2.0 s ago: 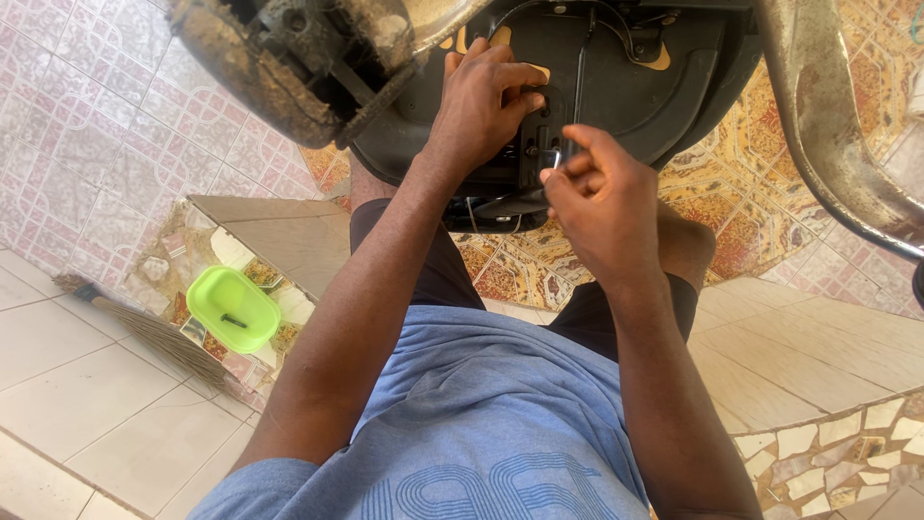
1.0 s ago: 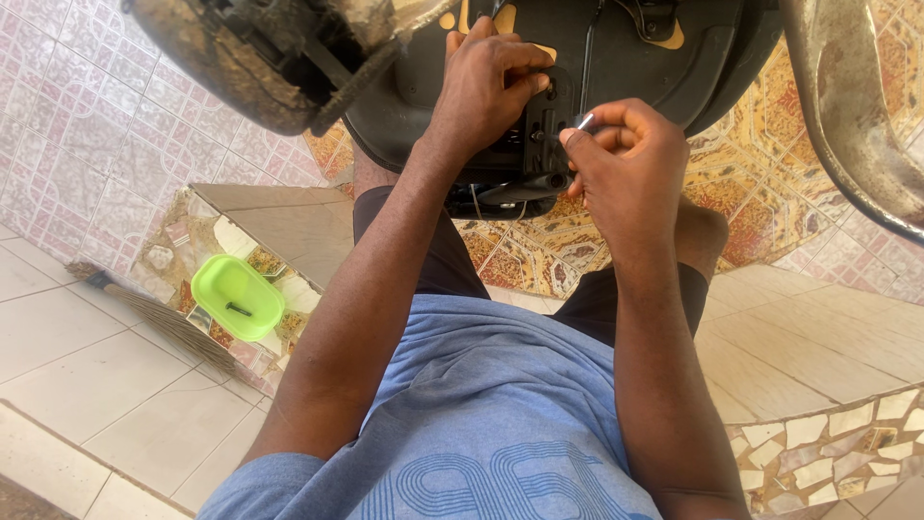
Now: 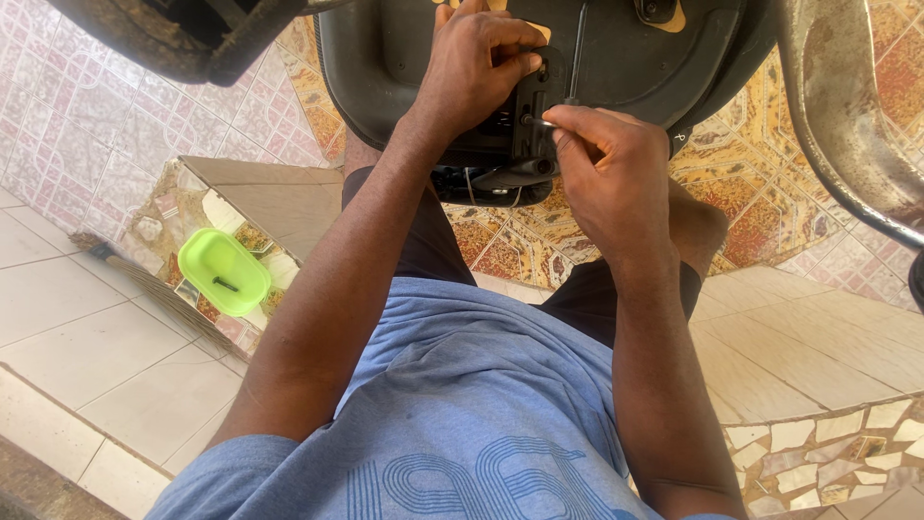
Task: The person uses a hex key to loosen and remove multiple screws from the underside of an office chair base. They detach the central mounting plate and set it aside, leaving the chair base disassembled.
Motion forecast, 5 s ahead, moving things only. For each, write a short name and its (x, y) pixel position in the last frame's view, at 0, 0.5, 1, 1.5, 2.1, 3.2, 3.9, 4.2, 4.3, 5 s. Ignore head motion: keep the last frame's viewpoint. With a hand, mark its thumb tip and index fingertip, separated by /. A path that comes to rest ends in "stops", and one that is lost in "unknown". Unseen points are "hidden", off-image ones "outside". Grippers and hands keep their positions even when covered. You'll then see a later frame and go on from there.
silver L-shaped hex key: (547, 123) (569, 98) (559, 104) (550, 110) (567, 79) (569, 93) (539, 124) (528, 124) (533, 137) (558, 109)
right hand: (556, 125)/(550, 110) (557, 111)/(574, 69) (537, 130)/(532, 125) (569, 107)/(555, 100) (562, 93)/(560, 66) (560, 103)/(567, 60) (550, 110)/(537, 107) (530, 119)/(524, 120) (539, 127)/(529, 117) (572, 101)/(550, 96)

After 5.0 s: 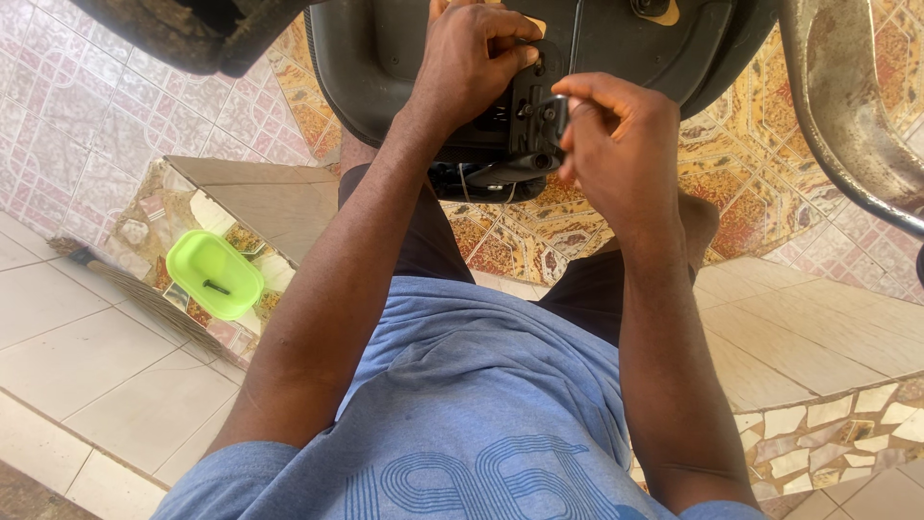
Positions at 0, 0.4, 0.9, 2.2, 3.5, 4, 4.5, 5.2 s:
silver L-shaped hex key: (560, 104) (577, 76) (527, 105) hidden (547, 83) (559, 93) (548, 97) (544, 106)
right hand: (575, 96)/(552, 90) (571, 87)/(588, 73) (537, 96)/(533, 96) (539, 115)/(530, 111) (550, 91)/(538, 80) (565, 102)/(565, 95) (564, 81)/(557, 96) (554, 100)/(534, 96)

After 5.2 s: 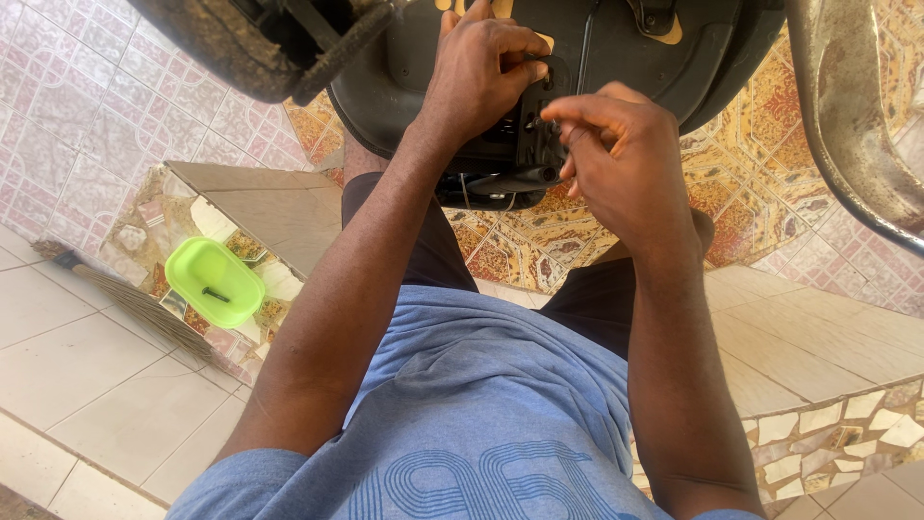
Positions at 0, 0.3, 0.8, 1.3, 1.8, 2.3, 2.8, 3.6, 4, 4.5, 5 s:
silver L-shaped hex key: (554, 126) (569, 113) (569, 120) (555, 118) (570, 106) (562, 120) (586, 124) (346, 242) (218, 277) (226, 265) (481, 153)
short black screw: (530, 124) (530, 123) (533, 126) (530, 125) (529, 124) (528, 134) (543, 137) (328, 228) (203, 278) (217, 301) (231, 322)
left hand: (544, 68)/(542, 49) (545, 67)/(543, 48) (544, 67)/(544, 50) (544, 65)/(542, 48) (542, 65)/(539, 48) (539, 75)/(540, 55) (539, 157)/(538, 123) (314, 258)/(311, 246) (188, 298)/(179, 296) (190, 288)/(193, 285) (411, 230)/(404, 216)
right hand: (564, 121)/(545, 116) (584, 121)/(577, 90) (593, 105)/(570, 96) (565, 107)/(563, 88) (584, 109)/(568, 90) (591, 112)/(581, 100) (616, 121)/(607, 107) (377, 228)/(375, 230) (240, 268)/(235, 262) (246, 259)/(253, 260) (511, 163)/(513, 163)

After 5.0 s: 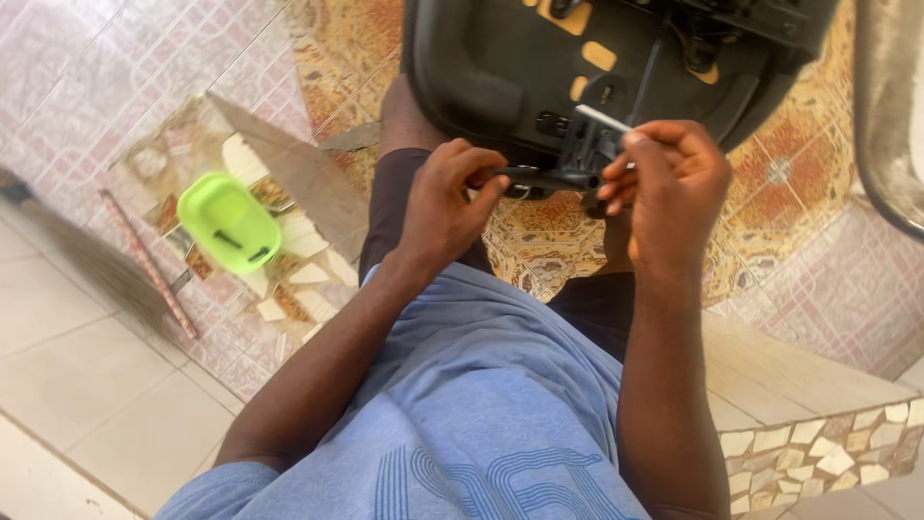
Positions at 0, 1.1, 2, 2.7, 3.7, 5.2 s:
silver L-shaped hex key: (605, 120) (648, 129) (644, 124) (664, 105) hidden (682, 121)
left hand: (501, 181)/(497, 167) (601, 191)/(617, 96) (593, 194)/(614, 102) (595, 197)/(609, 104) (607, 198)/(615, 110) (603, 197)/(615, 108)
right hand: (632, 134)/(632, 136) (660, 124)/(666, 127) (653, 130)/(653, 122) (656, 108)/(656, 92) (640, 122)/(649, 119) (674, 130)/(690, 111)

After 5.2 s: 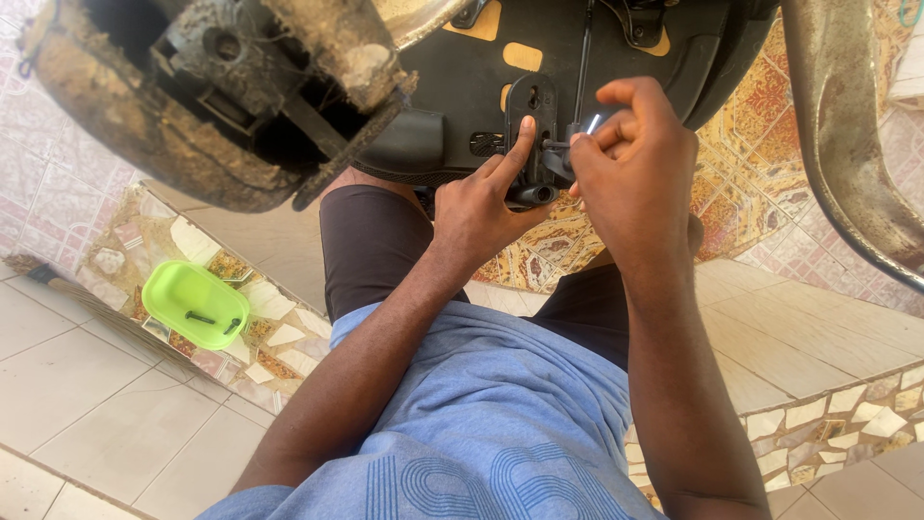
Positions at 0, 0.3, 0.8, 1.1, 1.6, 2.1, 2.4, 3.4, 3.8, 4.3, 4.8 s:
silver L-shaped hex key: (589, 127) (578, 130) (552, 127) (556, 136) (563, 150) (583, 132) (577, 135) (554, 147) (573, 115) (547, 124) (570, 133)
right hand: (583, 139)/(595, 114) (565, 133)/(565, 111) (555, 132)/(542, 124) (534, 151)/(536, 143) (576, 147)/(563, 134) (570, 140)/(571, 113) (559, 154)/(540, 139) (565, 145)/(562, 135) (563, 133)/(577, 109) (559, 129)/(546, 119) (564, 135)/(558, 126)

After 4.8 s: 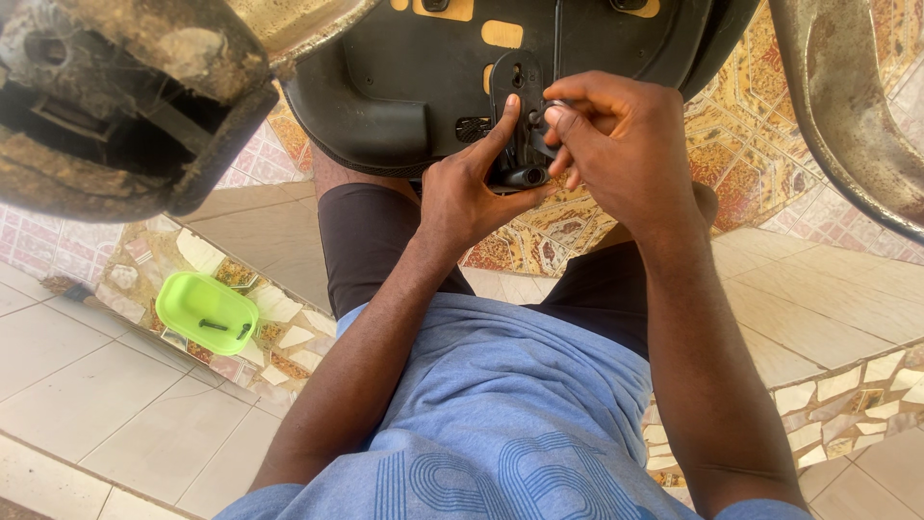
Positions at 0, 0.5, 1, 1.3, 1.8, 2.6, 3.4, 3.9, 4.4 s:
silver L-shaped hex key: (554, 104) (572, 95) (562, 104) (556, 105) (547, 107) (549, 94) (546, 117) (562, 94) (552, 102)
right hand: (548, 106)/(542, 98) (554, 103)/(568, 61) (545, 118)/(554, 88) (531, 119)/(522, 103) (556, 105)/(546, 98) (551, 92)/(544, 75) (565, 105)/(556, 108) (558, 104)/(548, 83) (560, 103)/(549, 73)

